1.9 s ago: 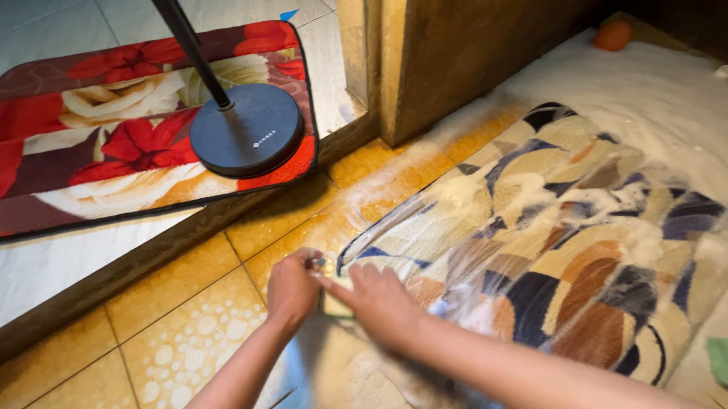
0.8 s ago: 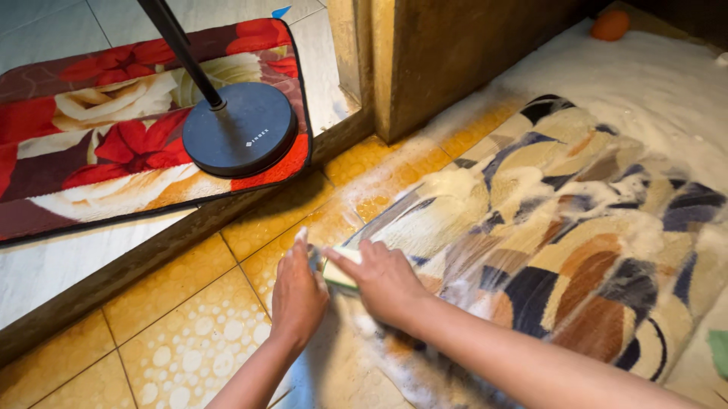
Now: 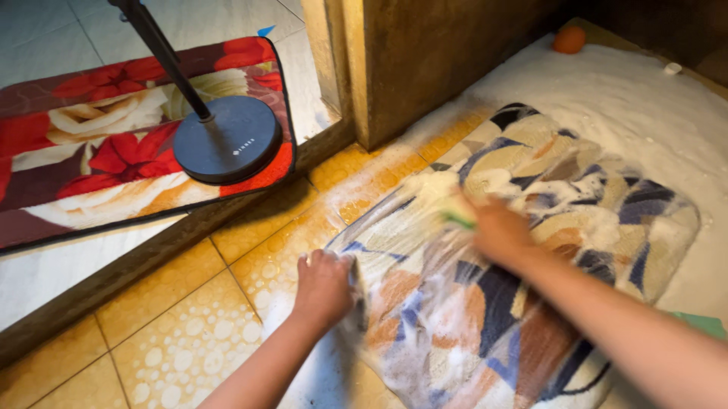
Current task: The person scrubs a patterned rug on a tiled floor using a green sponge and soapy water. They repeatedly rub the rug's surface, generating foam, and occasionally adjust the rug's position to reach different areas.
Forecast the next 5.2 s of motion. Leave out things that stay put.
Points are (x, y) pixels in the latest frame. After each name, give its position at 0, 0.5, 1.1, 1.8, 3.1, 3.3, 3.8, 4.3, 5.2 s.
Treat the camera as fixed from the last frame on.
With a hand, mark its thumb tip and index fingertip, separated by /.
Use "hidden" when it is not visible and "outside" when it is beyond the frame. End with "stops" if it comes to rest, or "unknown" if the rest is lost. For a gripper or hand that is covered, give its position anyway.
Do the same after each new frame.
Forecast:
green and cream scrubbing sponge: (460, 212) (389, 293) (392, 316) (439, 233) (445, 172) (459, 160) (465, 147) (459, 143) (560, 112)
beige, navy and brown patterned rug: (506, 259) (506, 253) (514, 248) (511, 237) (508, 235) (511, 235) (513, 237) (510, 231) (508, 229)
left hand: (345, 289)/(346, 264) (338, 281)/(349, 262) (338, 272)/(351, 255) (381, 235)/(390, 217) (380, 254)/(381, 210) (381, 252)/(381, 210) (372, 252)/(361, 208) (376, 237)/(415, 199) (411, 234)/(419, 212)
right hand: (472, 233)/(467, 203) (398, 314)/(367, 281) (410, 318)/(376, 295) (437, 249)/(429, 219) (466, 188)/(448, 151) (475, 180)/(464, 141) (466, 169)/(461, 132) (472, 164)/(469, 126) (561, 133)/(577, 88)

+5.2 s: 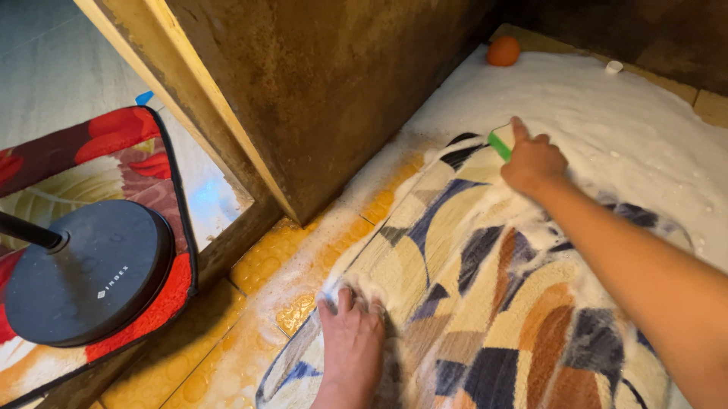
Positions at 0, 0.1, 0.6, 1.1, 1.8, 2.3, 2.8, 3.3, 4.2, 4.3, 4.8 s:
green and cream scrubbing sponge: (505, 142) (491, 159) (550, 228) (507, 356) (543, 284) (619, 264) (542, 353) outside (489, 295) (451, 317) (561, 317)
beige, navy and brown patterned rug: (478, 301) (477, 302) (473, 310) (478, 320) (474, 322) (463, 305) (454, 312) (448, 320) (464, 320) (464, 319) (451, 331)
left hand: (365, 330)/(370, 295) (366, 327)/(371, 296) (414, 365)/(402, 339) (398, 385)/(417, 337) (400, 374)/(418, 331) (387, 330)/(406, 297) (387, 374)/(393, 346) outside/(387, 382) (378, 405)/(391, 375) (375, 403)/(388, 375) outside/(375, 389)
right hand: (511, 166)/(517, 113) (502, 190)/(506, 138) (549, 255)/(552, 198) (538, 376)/(496, 344) (541, 308)/(555, 285) (623, 298)/(641, 234) (554, 399)/(543, 311) outside/(429, 371) (498, 328)/(488, 258) (478, 360)/(462, 293) (558, 348)/(566, 275)

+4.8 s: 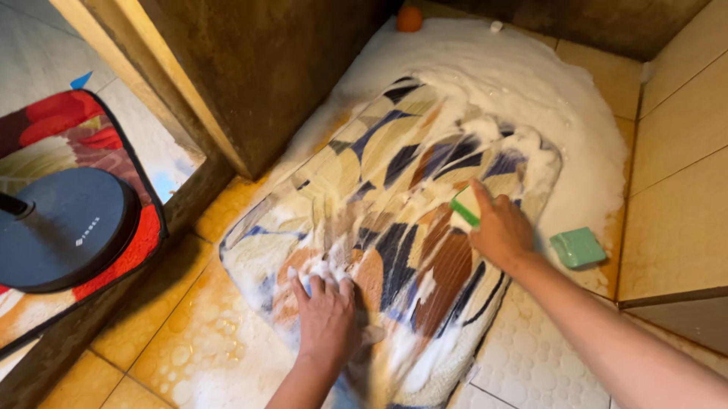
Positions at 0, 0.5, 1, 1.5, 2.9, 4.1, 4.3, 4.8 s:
green and cream scrubbing sponge: (469, 207) (498, 243) (460, 322) (409, 312) (350, 288) (341, 292) (411, 215) (394, 228)
beige, navy and brown patterned rug: (392, 229) (407, 229) (402, 233) (402, 232) (411, 234) (408, 237) (406, 236) (401, 230)
left hand: (357, 323)/(340, 282) (372, 316)/(395, 275) (380, 318)/(394, 281) (378, 297)/(385, 288) (289, 298)/(305, 266) (287, 295)/(306, 265) (288, 289)/(307, 263) (299, 282)/(305, 268)
right hand: (470, 230)/(469, 175) (508, 264)/(490, 213) (475, 342)/(451, 300) (435, 324)/(396, 277) (373, 298)/(374, 294) (359, 301)/(355, 284) (423, 244)/(409, 191) (409, 248)/(411, 231)

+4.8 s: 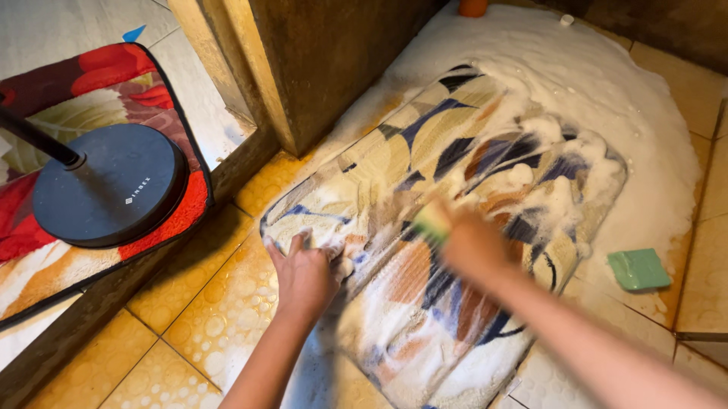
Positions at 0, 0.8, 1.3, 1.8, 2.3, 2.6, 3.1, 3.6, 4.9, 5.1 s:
green and cream scrubbing sponge: (432, 224) (513, 185) (436, 239) (482, 173) (533, 127) (465, 179) (496, 181) (594, 157) (568, 199) (507, 272)
beige, navy and brown patterned rug: (441, 227) (428, 233) (437, 212) (431, 212) (432, 209) (423, 211) (433, 207) (438, 215) stops
left hand: (331, 270)/(337, 256) (338, 282)/(338, 270) (404, 249)/(395, 190) (402, 219)/(396, 212) (399, 203)/(398, 198) (397, 209)/(394, 199) (408, 220)/(404, 206) (423, 226)/(407, 216) (450, 244)/(445, 215) (449, 240)/(445, 214)
right hand: (446, 246)/(449, 229) (544, 204)/(493, 163) (454, 252)/(425, 221) (500, 198)/(487, 170) (536, 155)/(539, 103) (480, 198)/(460, 168) (509, 208)/(502, 157) (590, 180)/(602, 127) (585, 227)/(579, 178) (535, 286)/(497, 247)

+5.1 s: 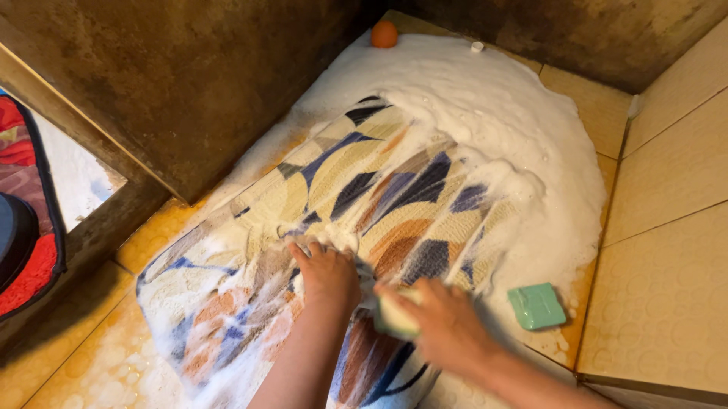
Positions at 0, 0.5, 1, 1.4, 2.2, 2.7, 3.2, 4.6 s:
green and cream scrubbing sponge: (398, 312) (414, 248) (498, 188) (451, 196) (497, 171) (418, 205) (363, 248) (328, 182)
beige, navy and brown patterned rug: (333, 252) (331, 260) (329, 252) (329, 246) (338, 250) (338, 246) (343, 247) (348, 241)
left hand: (344, 281)/(345, 251) (338, 268)/(339, 267) (338, 268)/(338, 268) (334, 261)/(337, 258) (337, 262)/(341, 259) (329, 269)/(335, 261) (328, 274)/(337, 250) (236, 241)/(247, 232)
right hand: (426, 326)/(388, 286) (428, 269)/(410, 219) (494, 213)/(503, 167) (461, 217)/(451, 167) (495, 195)/(504, 144) (439, 229)/(409, 193) (394, 257)/(353, 216) (340, 208)/(338, 185)

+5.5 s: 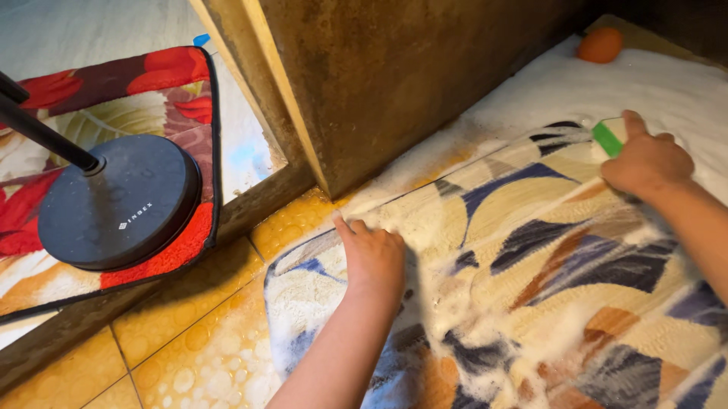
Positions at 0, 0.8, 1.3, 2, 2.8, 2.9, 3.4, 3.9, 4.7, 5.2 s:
green and cream scrubbing sponge: (612, 136) (517, 132) (609, 120) (705, 205) (615, 195) (535, 216) (693, 175) (619, 251) outside outside
beige, navy and brown patterned rug: (506, 290) (504, 288) (510, 290) (510, 300) (507, 309) (507, 307) (506, 300) (484, 305) (477, 315) (479, 322)
left hand: (384, 260)/(384, 245) (389, 258)/(391, 238) (386, 262)/(389, 232) (399, 278)/(392, 268) (429, 302)/(425, 295) (429, 299)/(424, 291) (433, 303)/(426, 292) (427, 297)/(411, 269) (417, 329)/(417, 282) (407, 342)/(409, 307)
right hand: (601, 174)/(620, 107) (527, 162)/(529, 108) (597, 153)/(623, 92) (681, 235)/(727, 170) (602, 221)/(642, 169) (540, 246)/(546, 183) (666, 206)/(706, 147) (625, 289)/(640, 240) outside outside/(486, 399)

